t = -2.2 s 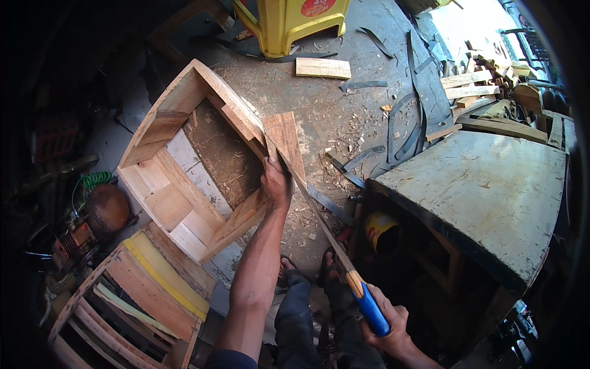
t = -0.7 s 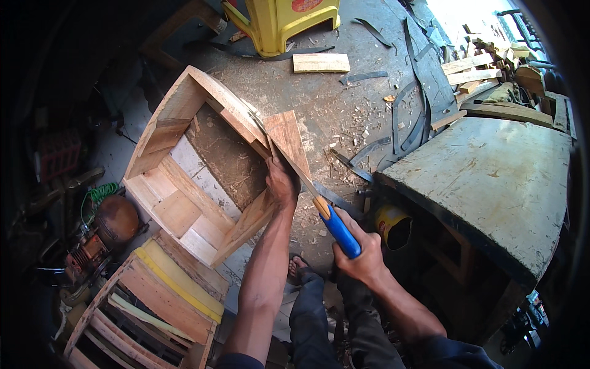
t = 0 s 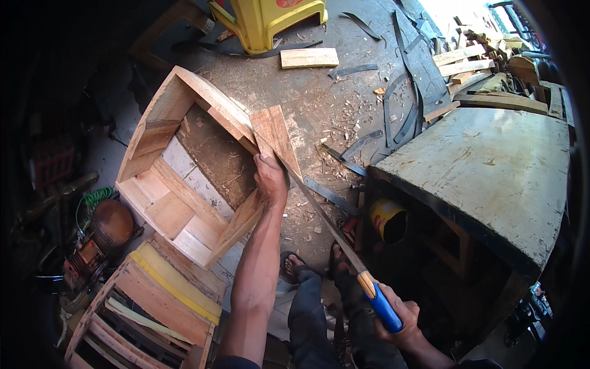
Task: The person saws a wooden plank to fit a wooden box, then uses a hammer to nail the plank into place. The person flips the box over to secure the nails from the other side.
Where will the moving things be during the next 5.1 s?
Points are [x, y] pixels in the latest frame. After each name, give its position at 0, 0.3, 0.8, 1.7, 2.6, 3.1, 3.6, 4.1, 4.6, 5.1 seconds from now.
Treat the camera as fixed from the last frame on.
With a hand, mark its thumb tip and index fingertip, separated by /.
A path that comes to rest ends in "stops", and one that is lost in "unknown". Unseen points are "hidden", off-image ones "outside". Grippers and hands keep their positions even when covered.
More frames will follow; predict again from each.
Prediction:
hand saw with blue and orange handle: [334, 232] [302, 186] [325, 218] [329, 216] [334, 224] [340, 234] [330, 218] [307, 182] [295, 166] [293, 166]
right hand: [356, 287]/[361, 253] [335, 253]/[336, 215] [361, 292]/[363, 258] [370, 287]/[370, 254] [372, 296]/[376, 268] [377, 309]/[383, 280] [365, 290]/[368, 259] [336, 243]/[337, 211] [327, 235]/[328, 201] [323, 232]/[322, 196]

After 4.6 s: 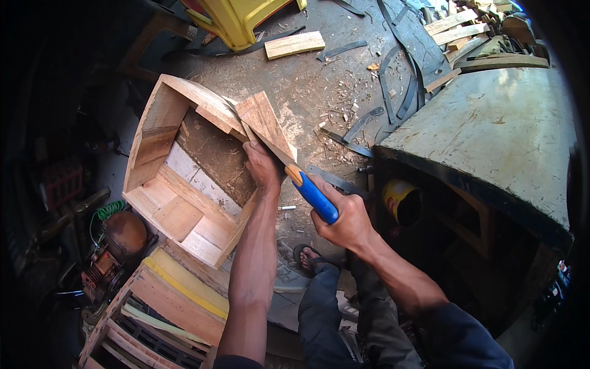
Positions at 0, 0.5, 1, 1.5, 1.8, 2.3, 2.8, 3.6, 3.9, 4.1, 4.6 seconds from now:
hand saw with blue and orange handle: [281, 156] [280, 157] [297, 175] [316, 197] [274, 151] [277, 152] [287, 167] [292, 176] [333, 207] [282, 157] [285, 158]
right hand: [327, 224]/[321, 187] [324, 222]/[316, 183] [339, 241]/[335, 202] [363, 266]/[359, 230] [318, 208]/[311, 174] [319, 202]/[311, 168] [333, 215]/[326, 180] [332, 243]/[327, 205] [379, 278]/[380, 242] [307, 214]/[303, 175] [324, 225]/[320, 188]

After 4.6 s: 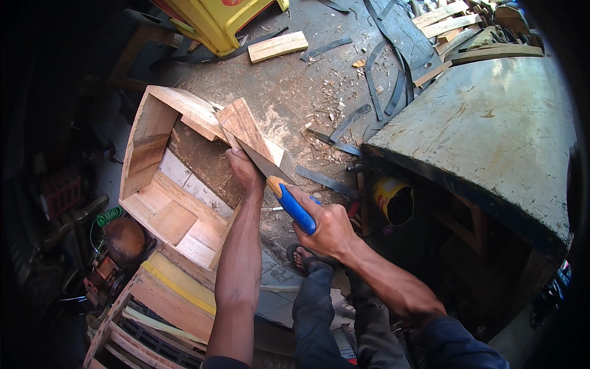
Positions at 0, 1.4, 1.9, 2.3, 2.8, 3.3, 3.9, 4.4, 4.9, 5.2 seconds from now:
hand saw with blue and orange handle: [263, 165] [267, 168] [280, 186] [273, 173] [277, 163] [326, 101] [316, 95] stops
wooden plank (wedge-shaped piece): [240, 137] [240, 137] [234, 142] [239, 138] [239, 153] [242, 147] [221, 163] [252, 178] [247, 170] [250, 168]
left hand: [235, 146]/[240, 150] [234, 149]/[236, 153] [229, 149]/[233, 153] [231, 147]/[236, 153] [228, 148]/[230, 151] [232, 142]/[234, 146] [187, 176]/[198, 171] [249, 198]/[239, 183] [240, 196]/[236, 182] [242, 193]/[240, 179]
right hand: [307, 228]/[300, 193] [307, 239]/[302, 199] [322, 255]/[317, 216] [309, 234]/[303, 198] [310, 220]/[305, 184] [341, 152]/[333, 130] [236, 164]/[234, 143] [250, 165]/[242, 160] [255, 150]/[246, 130] [270, 155]/[266, 142]

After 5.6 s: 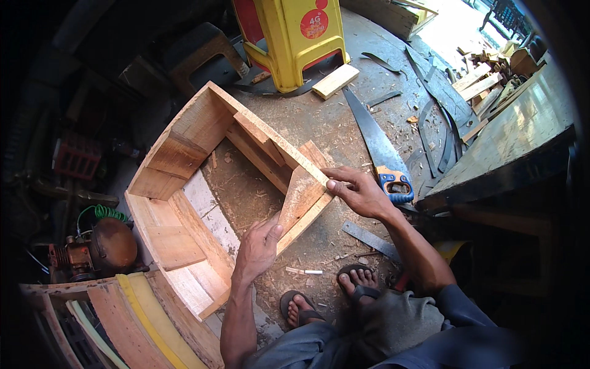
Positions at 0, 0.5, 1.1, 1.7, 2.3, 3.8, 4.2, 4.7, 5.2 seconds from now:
open wooden box frame: [227, 196] [227, 196] [224, 212] [156, 196] [192, 198] [199, 176] [202, 167] [188, 221] [188, 221]
wooden plank (wedge-shaped piece): [300, 196] [302, 198] [329, 244] [280, 207] [279, 201] [274, 201] [278, 198] hidden hidden
left hand: [282, 225]/[281, 212] [296, 249]/[284, 214] [311, 289]/[298, 257] [269, 235]/[264, 214] [279, 221]/[267, 205] [274, 237]/[261, 225] [292, 227]/[286, 218] [320, 227]/[323, 220] [363, 233]/[378, 218]
right hand: [328, 185]/[323, 171] [269, 147]/[289, 122] [286, 176]/[290, 152] [248, 168]/[242, 122] [278, 177]/[276, 139] [447, 253]/[450, 252] [445, 253]/[449, 249] [427, 235]/[425, 228] [390, 214]/[397, 201]

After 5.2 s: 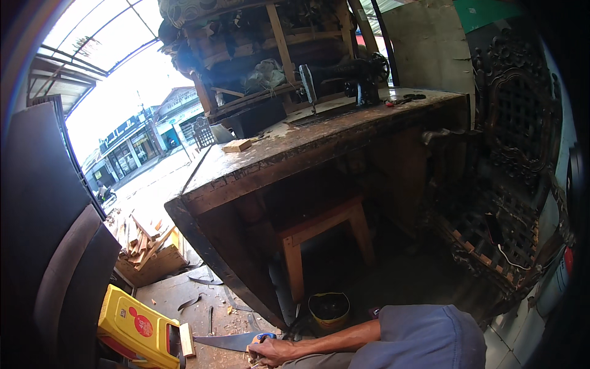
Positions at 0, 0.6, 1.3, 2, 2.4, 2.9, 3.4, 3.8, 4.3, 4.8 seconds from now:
claw hammer with wooden handle: hidden hidden [324, 332] [321, 333] [288, 325] outside outside outside outside outside
right hand: [260, 361]/[252, 355] outside [342, 342]/[338, 335] outside [309, 348]/[304, 342] outside outside outside outside outside

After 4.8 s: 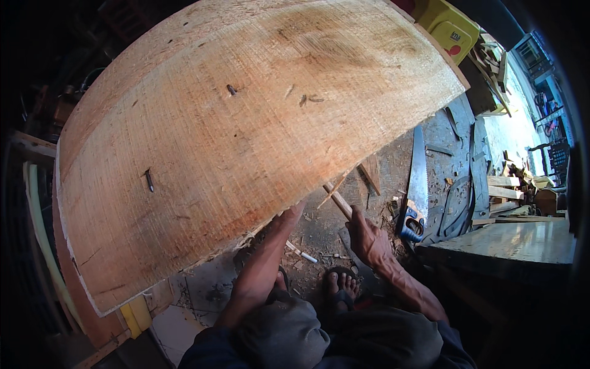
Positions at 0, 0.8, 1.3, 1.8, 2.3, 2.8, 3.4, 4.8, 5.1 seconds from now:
claw hammer with wooden handle: [341, 203] [345, 206] [338, 221] [350, 207] [343, 214] [346, 212] [351, 211] [346, 211] [351, 212]
right hand: [347, 230]/[353, 208] [346, 226]/[353, 206] [349, 238]/[355, 218] [353, 232]/[359, 216] [348, 229]/[355, 218] [345, 232]/[353, 221] [345, 226]/[355, 221] [342, 216]/[336, 226] [346, 233]/[348, 239]

